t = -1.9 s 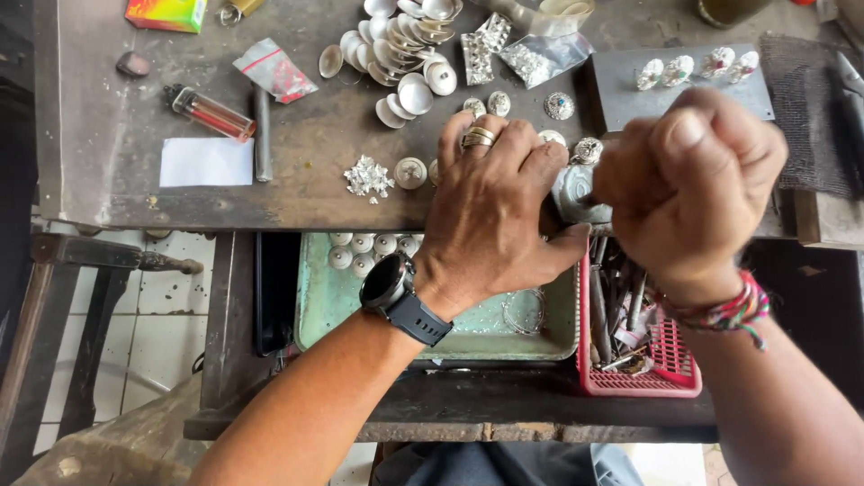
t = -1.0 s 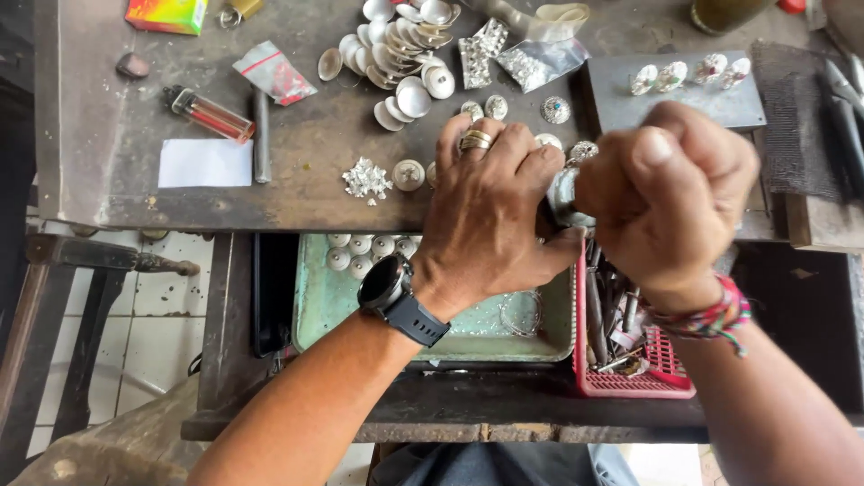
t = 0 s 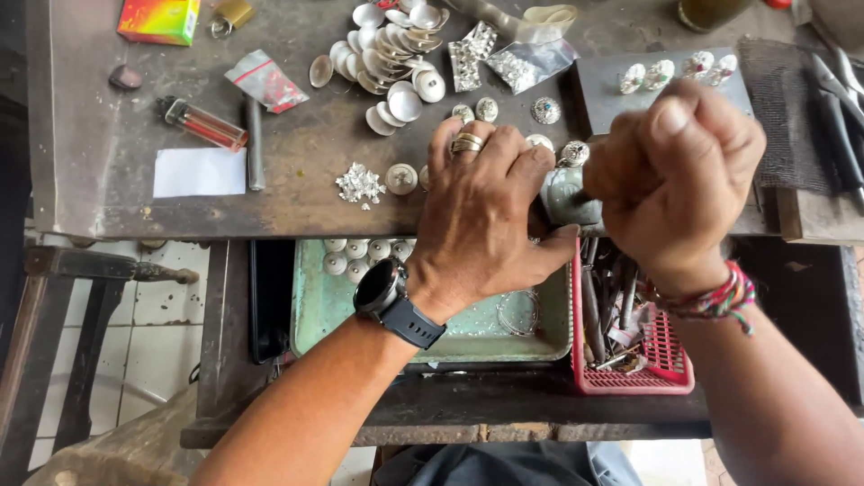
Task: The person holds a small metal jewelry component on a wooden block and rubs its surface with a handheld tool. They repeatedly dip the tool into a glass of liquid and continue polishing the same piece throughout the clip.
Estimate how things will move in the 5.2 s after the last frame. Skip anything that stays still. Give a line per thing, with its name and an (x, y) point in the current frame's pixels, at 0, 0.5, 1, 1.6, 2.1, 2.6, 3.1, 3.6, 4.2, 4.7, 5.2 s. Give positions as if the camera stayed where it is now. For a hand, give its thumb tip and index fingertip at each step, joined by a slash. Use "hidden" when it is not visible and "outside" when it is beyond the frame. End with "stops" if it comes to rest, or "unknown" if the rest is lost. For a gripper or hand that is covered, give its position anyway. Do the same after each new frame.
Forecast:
dark metal rod tool: (582, 197) (576, 195) (579, 179) (589, 187) (634, 174) (706, 118) (725, 105) (726, 107) outside outside outside
left hand: (580, 227)/(542, 171) (581, 225)/(545, 174) (581, 229)/(543, 174) (587, 230)/(548, 172) (591, 229)/(559, 166) (579, 227)/(554, 167) (580, 226)/(559, 171) (578, 228)/(560, 172) (576, 232)/(549, 171) stops
right hand: (656, 114)/(681, 166) (640, 117)/(657, 172) (658, 100)/(675, 154) (679, 107)/(684, 157) (764, 124)/(741, 139) (791, 56)/(802, 39) (809, 42)/(806, 45) (820, 46)/(801, 22) outside outside outside

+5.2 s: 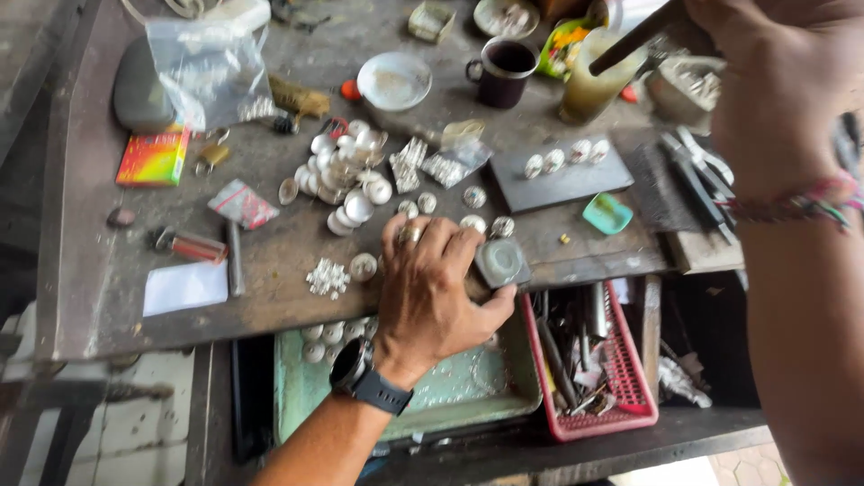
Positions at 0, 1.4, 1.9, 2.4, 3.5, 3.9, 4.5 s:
dark metal rod tool: (637, 38) hidden hidden (573, 181) (491, 253) (496, 249) (510, 245)

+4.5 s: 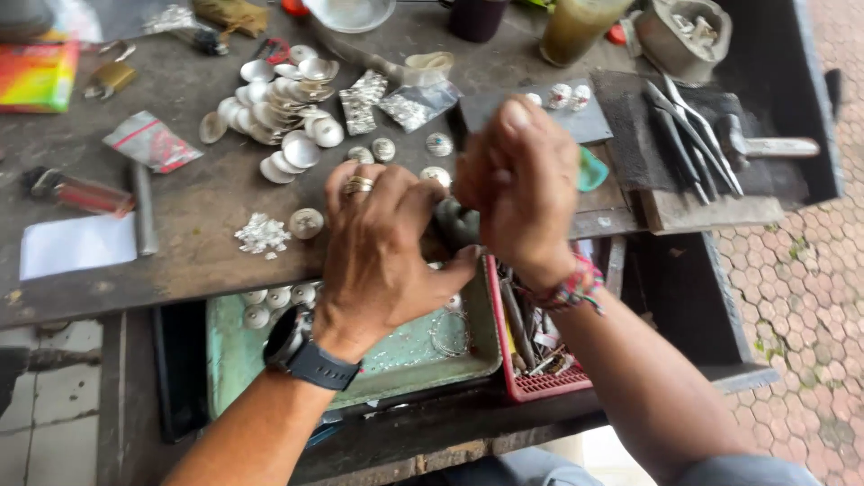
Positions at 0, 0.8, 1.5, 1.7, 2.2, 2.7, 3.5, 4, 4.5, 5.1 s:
dark metal rod tool: (463, 211) (455, 212) (449, 214) (448, 228) (448, 232) (443, 210) (450, 222) (444, 237) (447, 213) (458, 210)
left hand: (474, 248)/(442, 204) (491, 246)/(457, 205) (480, 253)/(433, 197) (481, 253)/(433, 202) (474, 239)/(431, 204) (474, 245)/(435, 208) (474, 244)/(432, 205) (476, 250)/(436, 209) stops
right hand: (513, 116)/(509, 172) (519, 126)/(512, 182) (503, 135)/(516, 166) (507, 144)/(526, 174) (496, 149)/(518, 185) (495, 132)/(517, 171) (499, 138)/(525, 179) (487, 162)/(521, 198) (493, 130)/(519, 173) (501, 119)/(523, 163)

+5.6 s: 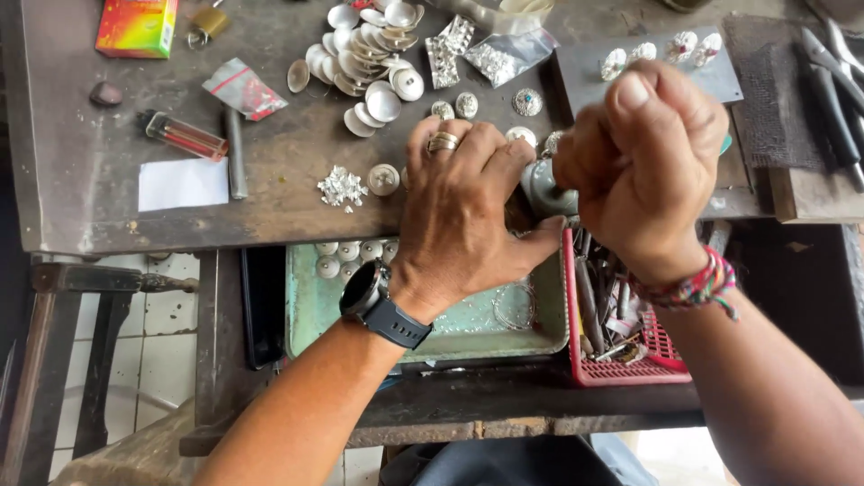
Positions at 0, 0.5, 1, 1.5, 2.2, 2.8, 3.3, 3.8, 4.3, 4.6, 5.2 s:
dark metal rod tool: (559, 189) (553, 191) (545, 171) (550, 193) (551, 178) (545, 179) (557, 189) (564, 188) (561, 171) stops
right hand: (624, 82)/(646, 138) (618, 93)/(645, 147) (609, 73)/(623, 128) (617, 95)/(647, 148) (613, 81)/(632, 142) (613, 76)/(628, 136) (622, 85)/(643, 141) (631, 86)/(648, 145) (627, 62)/(632, 124) (613, 75)/(618, 137) (616, 67)/(617, 139)

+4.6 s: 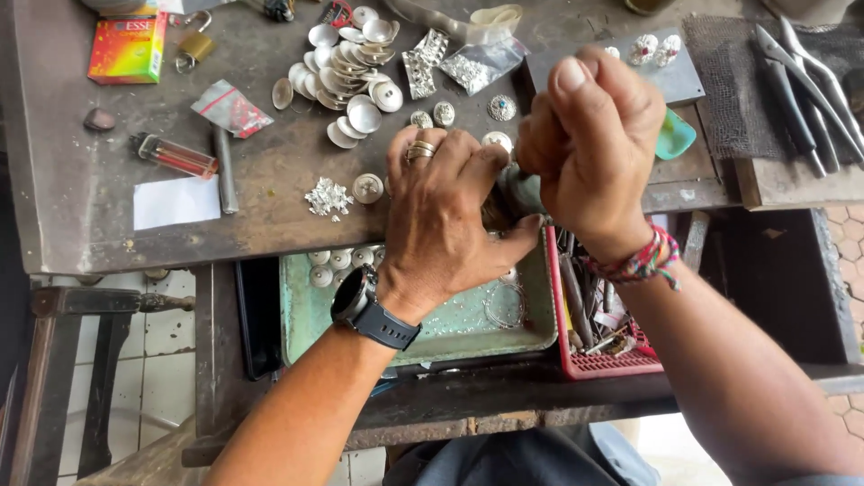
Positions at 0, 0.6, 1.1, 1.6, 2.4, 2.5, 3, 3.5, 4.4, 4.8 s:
right hand: (565, 85)/(577, 141) (567, 79)/(576, 143) (556, 68)/(576, 125) (564, 94)/(589, 144) (558, 84)/(582, 139) (564, 95)/(588, 150) (559, 77)/(588, 134) (553, 71)/(578, 131) (575, 98)/(598, 150) (567, 103)/(609, 146)

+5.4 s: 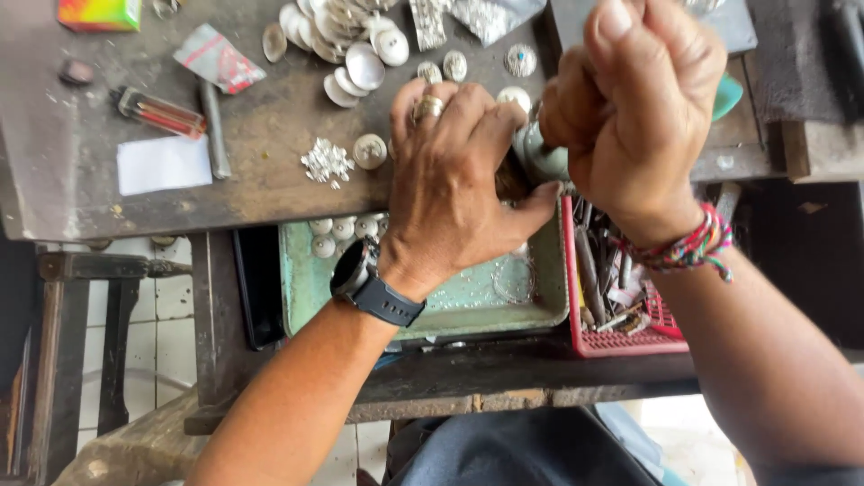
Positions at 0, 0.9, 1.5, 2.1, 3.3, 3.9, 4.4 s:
dark metal rod tool: (547, 149) (657, 109) (651, 111) (651, 117) (659, 118) (668, 106) (685, 97)
left hand: (557, 193)/(515, 135) (669, 320)/(602, 320) (659, 313)/(593, 303) (655, 309)/(596, 297) (417, 76)/(352, 40) (502, 149)/(426, 140) (514, 143)/(453, 139)
right hand: (614, 16)/(633, 87) (741, 18)/(747, 36) (720, 33)/(711, 48) (720, 39)/(714, 51) (746, 38)/(737, 66) (761, 25)/(752, 60) (794, 6)/(765, 43)

